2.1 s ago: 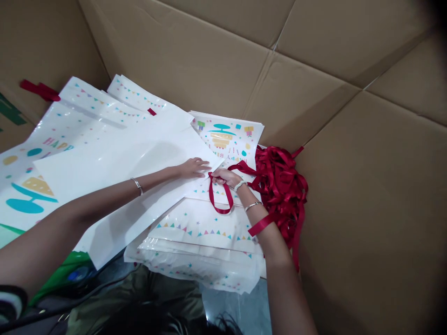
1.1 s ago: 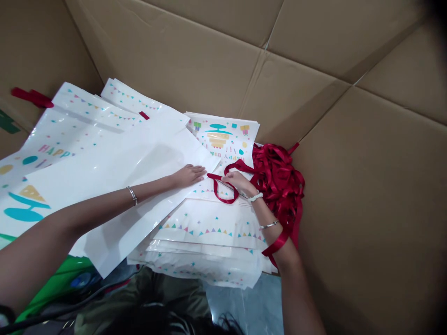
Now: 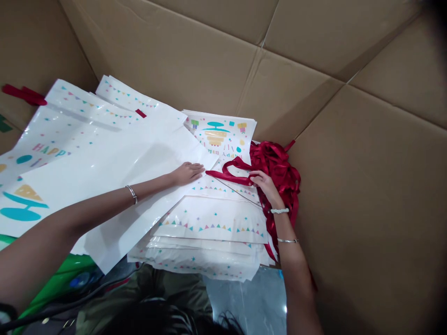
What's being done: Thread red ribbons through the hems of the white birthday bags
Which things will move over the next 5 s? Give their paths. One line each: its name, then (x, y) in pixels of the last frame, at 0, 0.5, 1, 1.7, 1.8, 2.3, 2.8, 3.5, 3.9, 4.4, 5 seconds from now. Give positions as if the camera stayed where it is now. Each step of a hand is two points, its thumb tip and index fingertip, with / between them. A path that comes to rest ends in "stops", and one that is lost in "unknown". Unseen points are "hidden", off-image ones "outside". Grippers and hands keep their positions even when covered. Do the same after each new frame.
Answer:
white plastic birthday bag: (117, 179) (119, 177) (122, 177) (137, 187) (141, 187) (148, 198) (143, 196) (137, 194) (134, 193) stops
red drawstring ribbon: (227, 176) (223, 177) (221, 179) (223, 177) (224, 177) (224, 172) (218, 168) (201, 160) (201, 159) (202, 160) (198, 158)
thin metal threading rod: (236, 191) (235, 191) (230, 188) (226, 181) (226, 180) (218, 172) (203, 163) (181, 153) (181, 152) (186, 155) (180, 151)
left hand: (201, 174)/(206, 172) (201, 175)/(205, 171) (200, 174)/(206, 170) (207, 175)/(211, 171) (209, 175)/(213, 171) (197, 158)/(197, 153) unknown
right hand: (251, 177)/(250, 177) (251, 205)/(252, 209) (238, 196)/(239, 199) (238, 187)/(236, 189) (236, 184)/(234, 186) (237, 182)/(234, 182) (230, 176)/(229, 176) (206, 164)/(204, 164) (204, 162)/(202, 163) (217, 166)/(216, 167) (206, 161)/(205, 162)

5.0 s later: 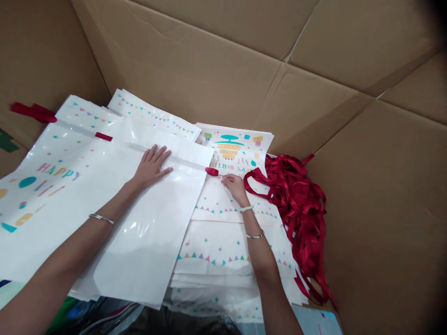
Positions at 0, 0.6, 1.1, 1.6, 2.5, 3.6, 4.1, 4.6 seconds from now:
white plastic birthday bag: (145, 213) (144, 213) (143, 213) (147, 212) (171, 209) stops
red drawstring ribbon: (212, 172) (212, 171) (209, 170) (208, 170) (131, 142) (127, 140) (131, 143) (134, 145)
right hand: (223, 178)/(221, 179) (217, 184)/(217, 173) (206, 185)/(208, 171) (204, 180)/(206, 175) unknown

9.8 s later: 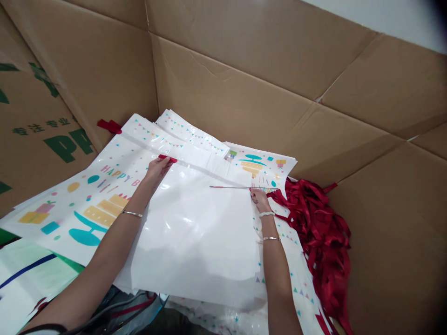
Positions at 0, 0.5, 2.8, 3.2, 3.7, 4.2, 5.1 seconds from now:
right hand: (250, 190)/(252, 193) (250, 191)/(253, 194) (250, 189)/(253, 189) (238, 193)/(245, 181) (237, 193)/(245, 182) unknown

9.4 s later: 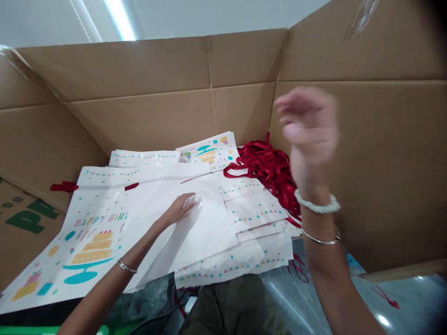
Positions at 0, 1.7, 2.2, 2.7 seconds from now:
white plastic birthday bag: (178, 221) (181, 219) (199, 211) (196, 211)
red satin ribbon: hidden hidden (235, 105) (196, 191)
left hand: (194, 200)/(193, 195) (195, 202)/(199, 197) (214, 194)/(216, 191) (179, 180)/(185, 179)

